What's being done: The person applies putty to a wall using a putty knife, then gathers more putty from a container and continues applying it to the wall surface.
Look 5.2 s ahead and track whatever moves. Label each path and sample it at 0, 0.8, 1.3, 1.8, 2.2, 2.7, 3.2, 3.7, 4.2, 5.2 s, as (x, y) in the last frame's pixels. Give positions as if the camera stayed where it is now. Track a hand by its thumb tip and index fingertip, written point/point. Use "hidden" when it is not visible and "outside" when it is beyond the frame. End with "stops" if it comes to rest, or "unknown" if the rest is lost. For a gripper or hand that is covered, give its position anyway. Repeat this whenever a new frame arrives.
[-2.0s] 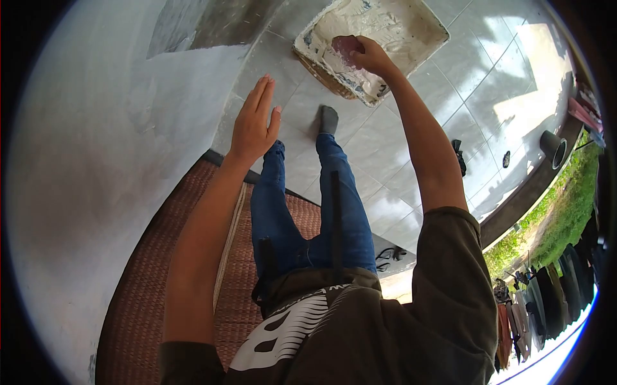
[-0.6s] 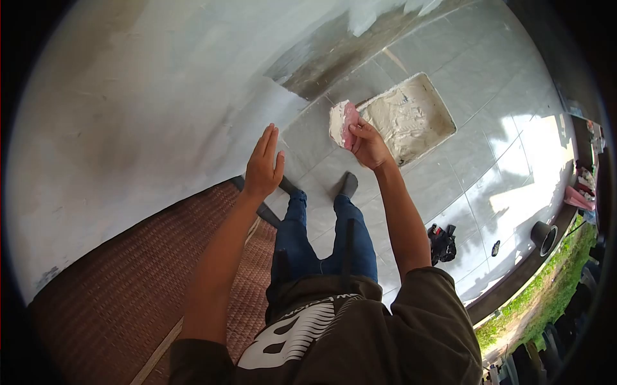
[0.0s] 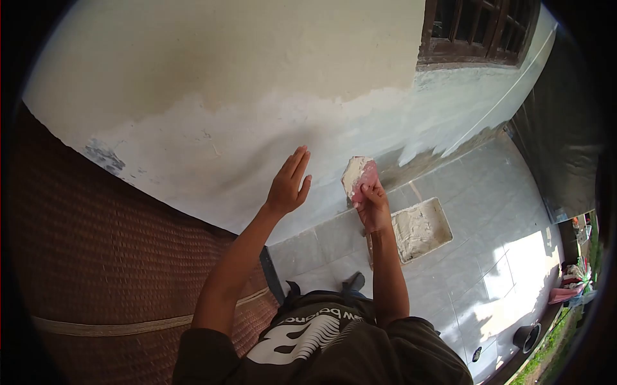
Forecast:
pink plastic putty scraper: (361, 179) (215, 137) (219, 109) (212, 139) (214, 121) (227, 112) (205, 151) (191, 167) (216, 128) (210, 114)
left hand: (307, 176)/(307, 153) (169, 145)/(162, 121) (164, 141)/(160, 118) stops
right hand: (364, 184)/(362, 167) (229, 150)/(212, 133) (230, 120)/(214, 104) (217, 147)/(206, 133) (222, 136)/(209, 118) (228, 131)/(224, 111) (206, 163)/(203, 140) (194, 177)/(191, 162) (212, 144)/(208, 136) (211, 133)/(202, 115)

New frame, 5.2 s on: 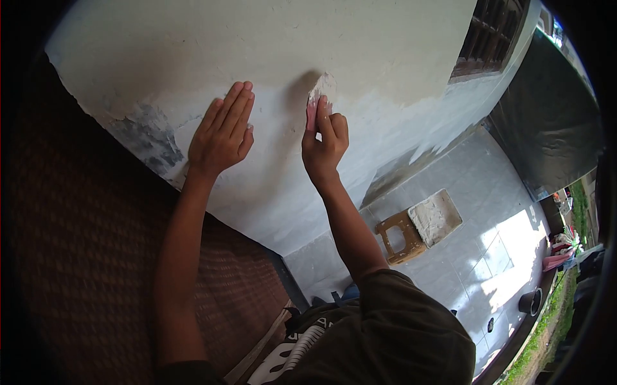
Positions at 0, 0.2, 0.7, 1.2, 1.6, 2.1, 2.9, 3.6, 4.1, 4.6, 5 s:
pink plastic putty scraper: (319, 100) (304, 108) (333, 83) (293, 128) (280, 141) (304, 102) (284, 169) (402, 160) (454, 177) (461, 211) (449, 226)
left hand: (246, 125)/(249, 93) (245, 125)/(249, 93) (245, 125)/(249, 93) (245, 124)/(250, 92) (245, 124)/(249, 92) (245, 124)/(250, 92) (246, 124)/(250, 92) (310, 145)/(317, 115) (412, 172)/(419, 155) (433, 202)/(436, 193) (422, 215)/(424, 206)
right hand: (310, 123)/(315, 99) (299, 130)/(301, 108) (327, 103)/(330, 81) (292, 150)/(292, 125) (282, 158)/(281, 135) (304, 127)/(302, 104) (287, 179)/(283, 161) (410, 168)/(403, 163) (459, 183)/(454, 177) (464, 214)/(460, 212) (451, 228)/(448, 227)

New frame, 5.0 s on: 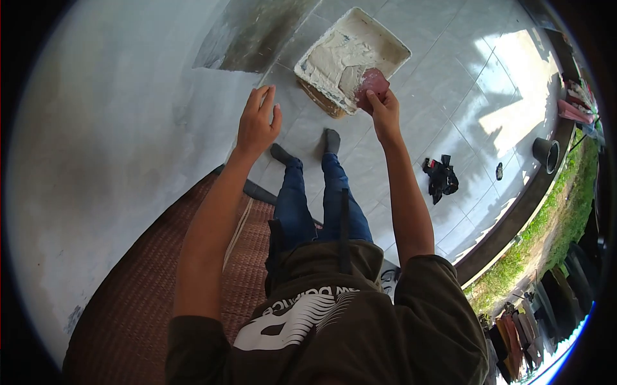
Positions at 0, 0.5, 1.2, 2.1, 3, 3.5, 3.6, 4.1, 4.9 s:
pink plastic putty scraper: (364, 87) (334, 70) (329, 65) (323, 69) (265, 106) (189, 174) (177, 190) (111, 209) (72, 98)
right hand: (367, 90)/(365, 87) (339, 72)/(343, 67) (332, 64)/(336, 59) (326, 70)/(325, 64) (273, 108)/(265, 98) (197, 184)/(188, 163) (185, 198)/(176, 181) (124, 220)/(112, 207) (93, 96)/(66, 105)

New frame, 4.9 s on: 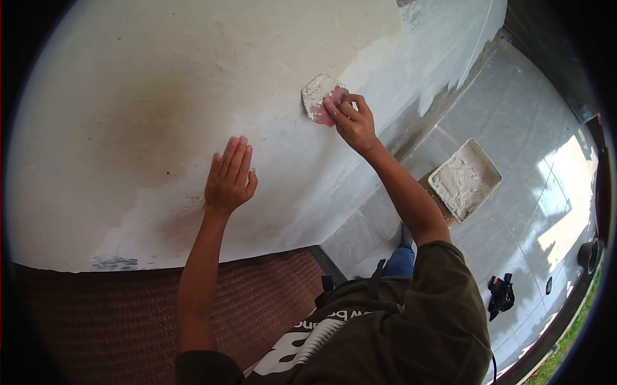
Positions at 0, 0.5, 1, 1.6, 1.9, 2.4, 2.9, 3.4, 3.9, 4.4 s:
pink plastic putty scraper: (324, 99) (338, 123) (315, 102) (329, 98) (318, 124) (316, 106) (325, 92) (309, 123) (293, 124) (296, 111)
right hand: (336, 114)/(324, 99) (345, 138)/(338, 121) (325, 119)/(313, 104) (331, 118)/(331, 97) (317, 144)/(319, 124) (311, 128)/(318, 105) (321, 113)/(328, 91) (305, 145)/(307, 118) (292, 144)/(294, 122) (298, 135)/(298, 111)

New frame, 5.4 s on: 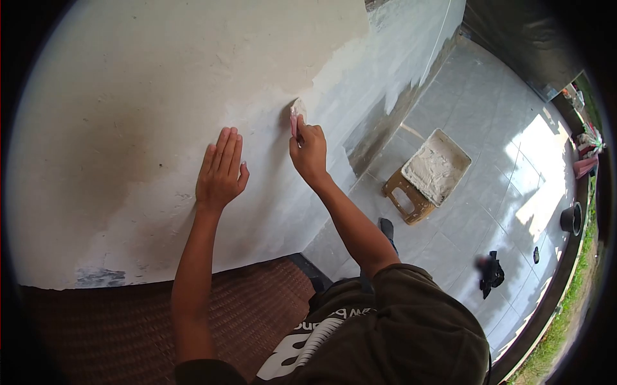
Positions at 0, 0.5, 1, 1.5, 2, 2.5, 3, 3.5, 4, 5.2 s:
pink plastic putty scraper: (298, 117) (298, 96) (306, 82) (317, 101) (313, 73) (279, 134) (327, 91) (360, 131) (409, 157) (422, 188)
right hand: (296, 137)/(299, 114) (293, 116)/(298, 95) (301, 104)/(307, 82) (318, 114)/(312, 111) (306, 91)/(316, 71) (281, 144)/(279, 122) (325, 102)/(320, 97) (358, 145)/(352, 137) (411, 168)/(406, 160) (423, 195)/(424, 188)

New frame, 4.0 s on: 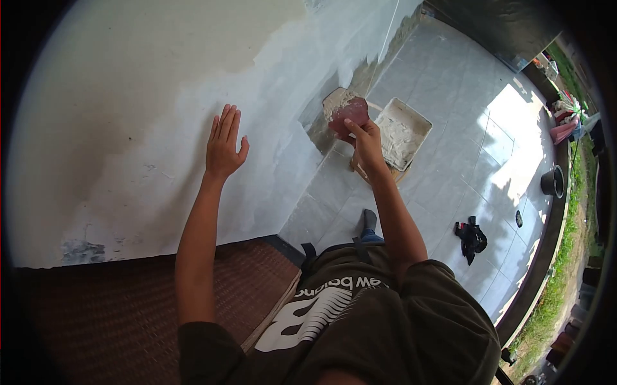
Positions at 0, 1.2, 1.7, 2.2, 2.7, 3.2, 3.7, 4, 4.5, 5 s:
pink plastic putty scraper: (345, 112) (381, 153) (373, 157) (374, 162) (380, 168) (387, 170) (403, 178) (398, 165) (385, 157) (396, 155)
left hand: (241, 136)/(240, 110) (359, 156)/(360, 142) (360, 157)/(366, 136) stops
right hand: (347, 120)/(344, 115) (384, 160)/(385, 154) (375, 164)/(377, 159) (374, 170)/(376, 163) (378, 173)/(378, 171) (386, 172)/(382, 173) (404, 182)/(406, 182) (404, 166)/(404, 165) (391, 158)/(390, 156) (401, 154)/(403, 154)

